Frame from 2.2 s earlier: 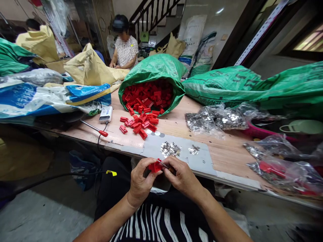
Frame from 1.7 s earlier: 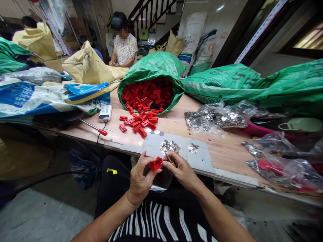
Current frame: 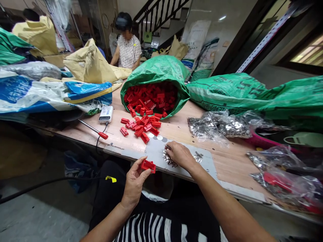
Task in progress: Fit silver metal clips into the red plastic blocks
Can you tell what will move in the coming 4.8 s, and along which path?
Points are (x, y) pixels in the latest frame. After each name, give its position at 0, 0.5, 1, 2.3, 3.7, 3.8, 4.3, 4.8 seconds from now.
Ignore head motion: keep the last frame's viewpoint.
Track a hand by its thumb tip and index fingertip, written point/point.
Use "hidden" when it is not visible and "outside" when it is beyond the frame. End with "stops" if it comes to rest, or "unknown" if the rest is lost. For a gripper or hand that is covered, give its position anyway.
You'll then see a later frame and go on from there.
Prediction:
small yellow-handled screwdriver: (168, 167) (165, 163) (163, 160) (163, 167) hidden hidden (165, 164) (164, 165)
left hand: (149, 169)/(145, 157) (149, 164)/(146, 154) (151, 162)/(149, 152) (155, 168)/(153, 156) (154, 166)/(156, 156) (155, 165)/(156, 156) (156, 167)/(152, 158) (156, 166)/(155, 156)
right hand: (167, 150)/(166, 151) (167, 148)/(166, 147) (159, 163)/(159, 165) (159, 171)/(159, 172) (160, 166)/(155, 166) (160, 166)/(155, 166) (166, 167)/(161, 164) (163, 166)/(160, 164)

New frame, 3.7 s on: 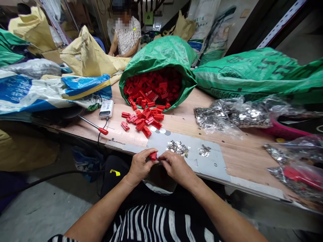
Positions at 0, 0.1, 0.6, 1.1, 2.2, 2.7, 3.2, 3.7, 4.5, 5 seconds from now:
red plastic block: (152, 156) (153, 155) (151, 158) (153, 156) (152, 157) (156, 161) (157, 165) (156, 171) hidden hidden
red plastic block: (156, 124) (156, 124) (156, 124) (156, 124) (156, 124) (156, 124) (156, 124) (156, 124) (153, 155) (158, 171)
left hand: (157, 160)/(158, 151) (157, 160)/(158, 151) (158, 163)/(154, 154) (158, 161)/(157, 151) (158, 161)/(157, 153) (154, 155)/(152, 157) (154, 157)/(157, 160) (162, 176)/(159, 165) (153, 162)/(153, 152) (160, 171)/(157, 164)
right hand: (163, 161)/(158, 161) (163, 161)/(158, 161) (169, 162)/(163, 160) (166, 162)/(162, 159) (165, 161)/(162, 160) (167, 166)/(160, 154) (166, 165)/(159, 162) (163, 147)/(161, 140) (161, 160)/(157, 157) (209, 154)/(205, 151)

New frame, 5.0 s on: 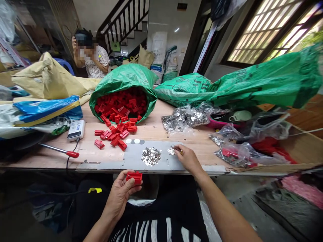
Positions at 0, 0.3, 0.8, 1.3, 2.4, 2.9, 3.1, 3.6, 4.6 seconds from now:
red plastic block: (134, 178) (135, 178) (136, 179) (136, 174) (136, 174) (139, 178) (139, 179) (141, 188) (126, 174)
small yellow-handled screwdriver: hidden hidden hidden (174, 151) (151, 167) (151, 169) (151, 170) (151, 178) (141, 153)
left hand: (135, 177)/(133, 173) (136, 178)/(134, 173) (136, 178)/(134, 174) (139, 178)/(134, 167) (140, 178)/(138, 167) (144, 181)/(143, 171) (144, 183)/(142, 172) (147, 193)/(144, 180) (131, 176)/(128, 166)
right hand: (174, 151)/(171, 150) (180, 147)/(176, 145) (177, 148)/(175, 148) (170, 153)/(171, 152) (146, 169)/(145, 169) (143, 174)/(148, 173) (143, 175)/(148, 174) (146, 187)/(150, 180) (143, 157)/(142, 157)

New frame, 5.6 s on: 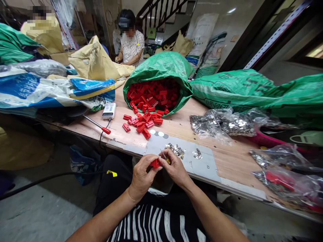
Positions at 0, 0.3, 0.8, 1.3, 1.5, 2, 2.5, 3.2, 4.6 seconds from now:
red plastic block: (155, 163) (154, 159) (152, 156) (152, 154) (152, 155) (152, 156) (152, 156) (152, 156) (154, 161)
left hand: (160, 166)/(160, 157) (159, 164)/(156, 152) (155, 161)/(157, 150) (155, 159)/(158, 149) (155, 159)/(158, 150) (155, 160)/(158, 152) (154, 160)/(156, 152) (154, 161)/(157, 152) (150, 155)/(153, 155)
right hand: (160, 158)/(160, 157) (162, 156)/(161, 157) (162, 162)/(159, 158) (162, 162)/(158, 161) (162, 161)/(158, 161) (161, 160)/(157, 162) (162, 162)/(159, 161) stops

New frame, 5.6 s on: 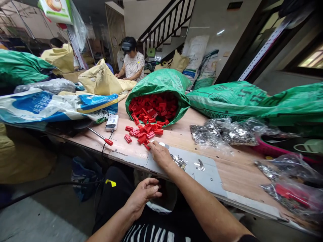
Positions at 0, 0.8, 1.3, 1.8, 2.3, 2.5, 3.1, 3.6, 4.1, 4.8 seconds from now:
red plastic block: (148, 146) (159, 186) (160, 186) (160, 184) (161, 177) (162, 178) stops
small yellow-handled screwdriver: hidden hidden hidden (209, 164) (180, 176) (176, 178) (175, 181) (175, 180) (175, 183) (175, 183)
left hand: (158, 186)/(158, 182) (161, 185)/(158, 179) (162, 186)/(158, 180) (163, 186)/(158, 179) (166, 183)/(163, 172) (166, 183)/(164, 171) (166, 183)/(165, 172) (166, 184)/(165, 173) (166, 185)/(166, 175) (166, 184)/(164, 173)
right hand: (153, 149)/(148, 146) (192, 173)/(189, 174) (202, 162)/(202, 164) (206, 165)/(206, 166) (174, 176)/(173, 175) (171, 177)/(169, 177) (170, 180)/(167, 180) (171, 179)/(168, 179) (171, 183)/(168, 183) (170, 179)/(171, 184)

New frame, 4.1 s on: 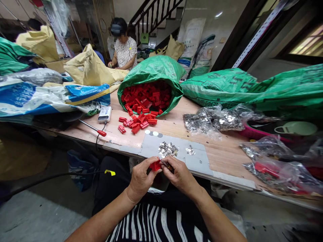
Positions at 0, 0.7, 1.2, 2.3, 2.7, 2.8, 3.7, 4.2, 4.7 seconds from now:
red plastic block: (155, 165) (155, 164) (156, 166) (155, 165) (154, 166) (154, 166) (156, 168) (154, 174) (153, 175)
small yellow-handled screwdriver: (167, 166) (168, 166) (168, 165) (168, 165) (170, 164) (171, 163) (168, 164) (166, 169) (164, 173)
left hand: (159, 168)/(159, 159) (159, 168)/(157, 158) (157, 168)/(160, 161) (157, 169)/(157, 159) (158, 170)/(156, 159) (158, 170)/(156, 160) (159, 172)/(159, 162) (159, 178)/(159, 168) (158, 181)/(156, 172)
right hand: (163, 166)/(160, 167) (162, 163)/(164, 167) (163, 165)/(165, 169) (162, 164)/(164, 168) (163, 163)/(167, 167) (164, 162)/(168, 166) (160, 166)/(165, 167) (159, 172)/(164, 172) (160, 177)/(161, 175)

